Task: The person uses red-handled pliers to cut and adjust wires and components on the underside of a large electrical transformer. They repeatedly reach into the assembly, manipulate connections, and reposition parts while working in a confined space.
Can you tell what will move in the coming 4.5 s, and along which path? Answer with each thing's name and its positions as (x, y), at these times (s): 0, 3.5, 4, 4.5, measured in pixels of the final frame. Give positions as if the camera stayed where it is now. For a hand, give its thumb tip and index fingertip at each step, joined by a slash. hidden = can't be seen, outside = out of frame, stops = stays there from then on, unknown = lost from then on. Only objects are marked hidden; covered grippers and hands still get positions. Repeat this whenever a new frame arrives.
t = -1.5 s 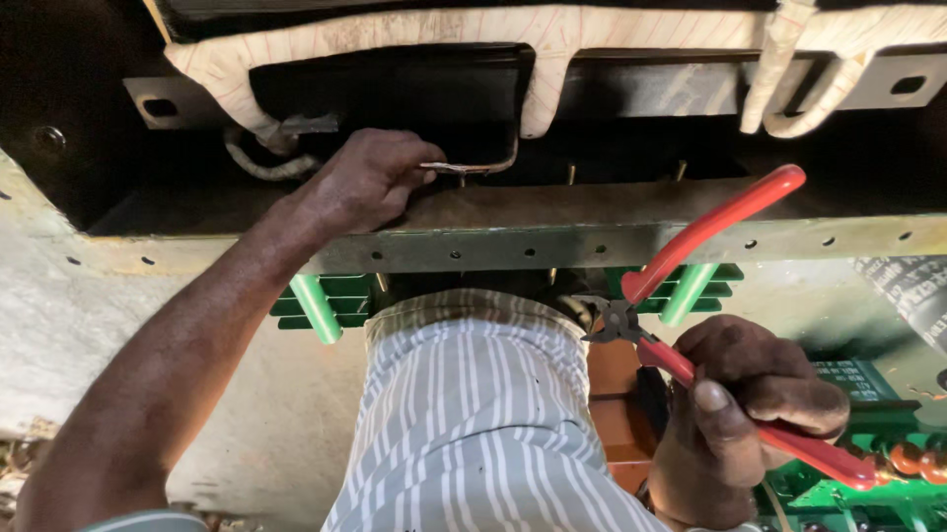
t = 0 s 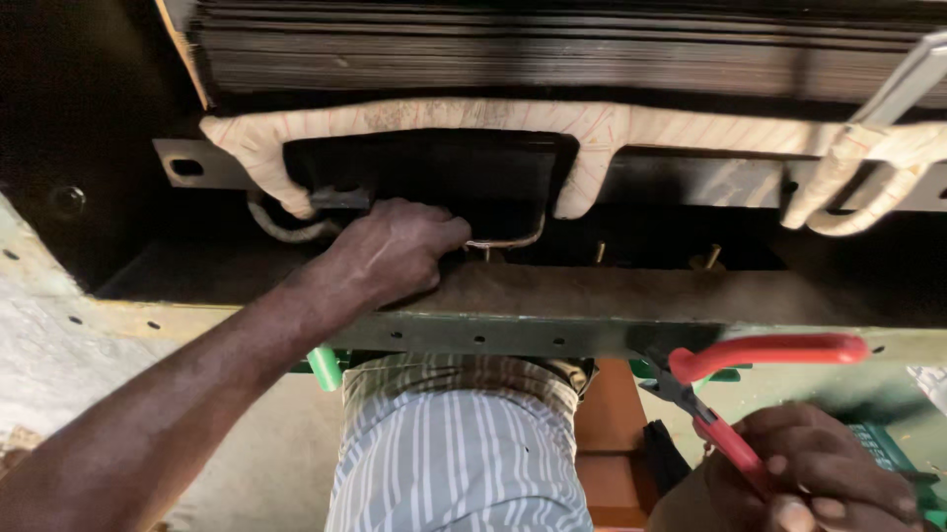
red-handled pliers: (721, 421) outside outside outside
paper-wrapped transformer lead wire: (506, 242) hidden hidden (527, 195)
right hand: (788, 480)/(816, 479) outside outside outside

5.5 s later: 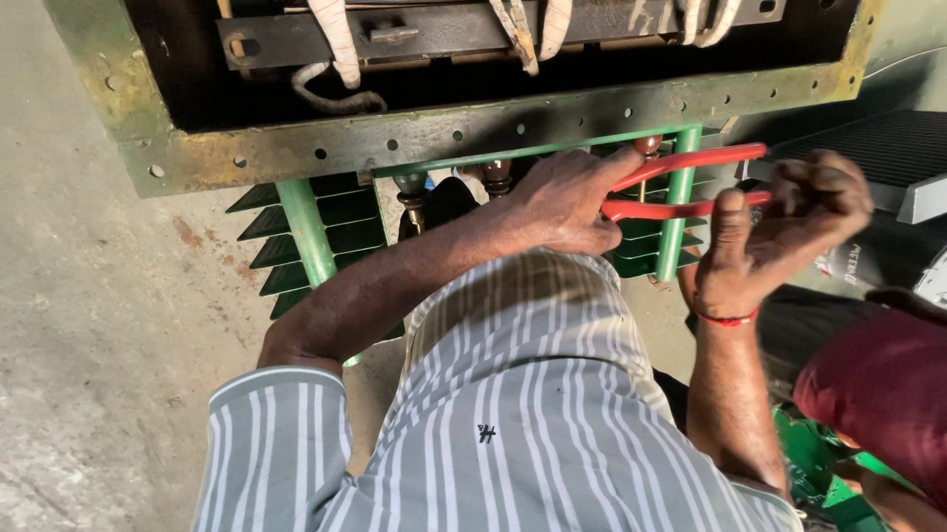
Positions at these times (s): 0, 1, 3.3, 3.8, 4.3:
red-handled pliers: (644, 195) (645, 89) (575, 18) (568, 12) (572, 5)
left hand: (601, 233)/(626, 171) outside unknown
right hand: (711, 193)/(790, 172) (681, 156)/(672, 91) (619, 38)/(601, 19) (581, 38)/outside (582, 28)/outside

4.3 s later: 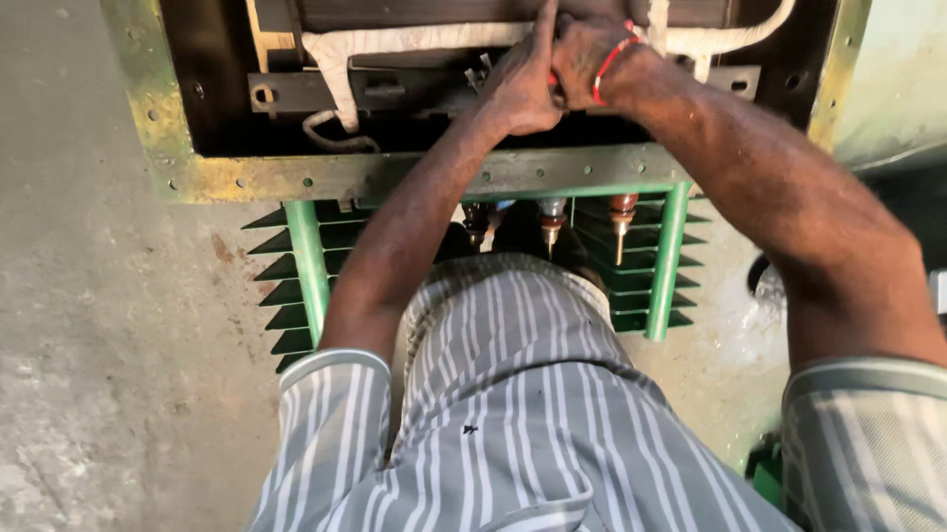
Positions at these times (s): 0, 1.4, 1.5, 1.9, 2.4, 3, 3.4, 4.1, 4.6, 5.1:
red-handled pliers: (550, 78) hidden hidden (533, 89) (663, 165) (632, 292) (638, 239) (553, 77) (545, 80) (503, 88)
paper-wrapped transformer lead wire: (479, 77) (479, 77) (479, 77) (479, 77) (479, 77) (491, 106) (493, 103) (486, 102) (492, 107) (464, 91)
left hand: (556, 90)/outside (593, 94)/(582, 61) (594, 97)/(586, 65) (608, 97)/(605, 78) (569, 159)/(559, 120) (468, 70)/(477, 66) (483, 56)/(494, 63) (487, 56)/(500, 48) (514, 66)/(512, 42) (596, 76)/(581, 42)
right hand: (560, 98)/(554, 61) (609, 104)/(609, 49) (614, 106)/(618, 55) (612, 109)/(622, 67) (674, 230)/(657, 210) (666, 344)/(633, 307) (667, 283)/(667, 255) (613, 114)/(607, 93) (599, 110)/(584, 85) (612, 95)/(589, 3)

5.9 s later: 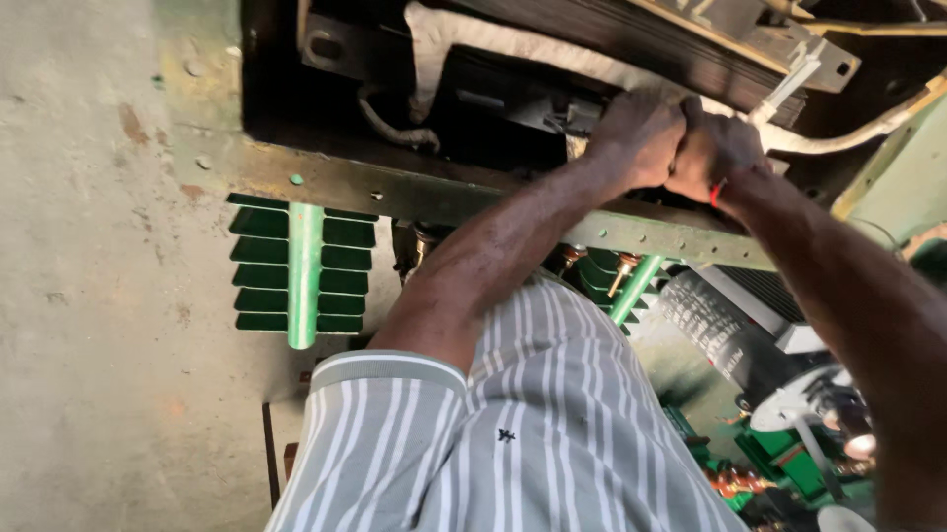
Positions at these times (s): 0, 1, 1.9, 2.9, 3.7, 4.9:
red-handled pliers: (586, 120) (559, 325) (609, 244) (565, 235) hidden hidden
paper-wrapped transformer lead wire: (571, 133) (531, 120) (556, 128) (537, 129) (546, 138) (555, 143)
left hand: (656, 156)/(651, 137) (533, 102)/(544, 97) (549, 118)/(574, 110) (547, 103)/(543, 119) (541, 123)/(548, 116) (493, 140)/(505, 119)
right hand: (674, 178)/(693, 114) (558, 375)/(545, 337) (581, 228)/(646, 228) (550, 143)/(539, 115) (550, 141)/(549, 139) (565, 155)/(567, 150)

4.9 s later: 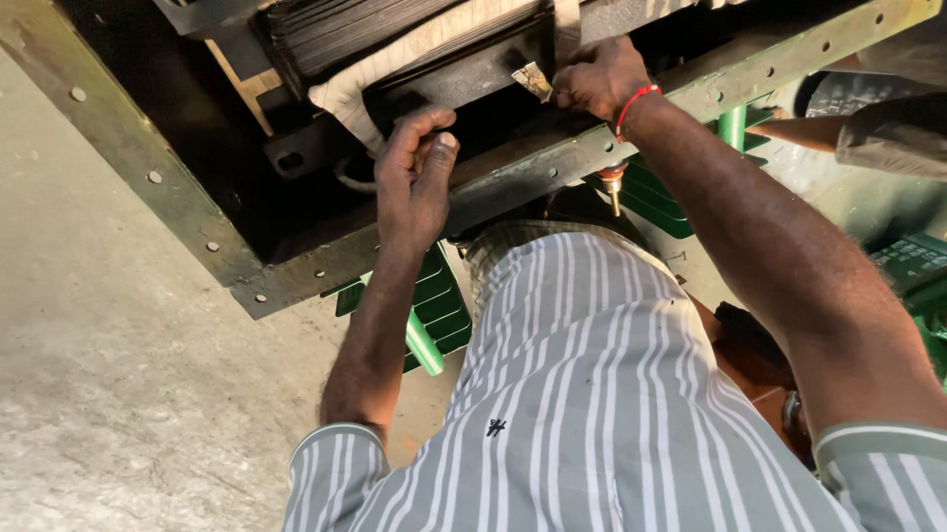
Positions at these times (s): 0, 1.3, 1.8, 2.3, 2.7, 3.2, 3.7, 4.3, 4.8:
paper-wrapped transformer lead wire: (534, 81) (527, 79) (514, 75) (535, 82) (520, 84) (512, 89) (525, 87) (512, 84) (516, 87)
left hand: (451, 137)/(451, 111) (444, 157)/(441, 129) (463, 139)/(461, 103) (457, 128)/(452, 100) (502, 64)/(504, 44) (500, 70)/(504, 61) (507, 91)/(511, 58) (504, 92)/(509, 75) (507, 90)/(517, 84)
right hand: (554, 84)/(555, 77) (547, 79)/(552, 73) (538, 90)/(556, 83) (663, 185)/(666, 160) (543, 87)/(524, 67) (530, 93)/(516, 61) (630, 94)/(629, 78) (531, 98)/(530, 82) (551, 98)/(543, 82)

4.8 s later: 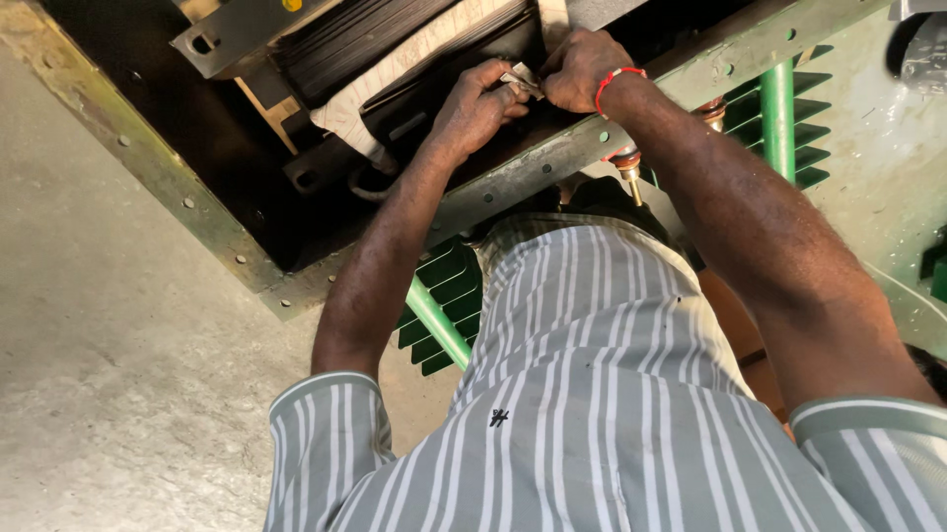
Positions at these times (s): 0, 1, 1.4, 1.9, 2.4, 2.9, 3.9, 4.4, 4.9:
left hand: (513, 88)/(524, 80) (515, 89)/(523, 77) (520, 88)/(528, 61) (515, 103)/(528, 86) (520, 105)/(519, 89) (518, 89)/(513, 70) (526, 97)/(518, 58) (501, 83)/(495, 85) (501, 82)/(497, 36)
right hand: (562, 90)/(554, 74) (546, 83)/(543, 68) (547, 78)/(536, 72) (551, 85)/(553, 73) (549, 89)/(523, 74) (535, 76)/(524, 77) (604, 55)/(599, 47) (635, 131)/(660, 118) (602, 140)/(636, 108)

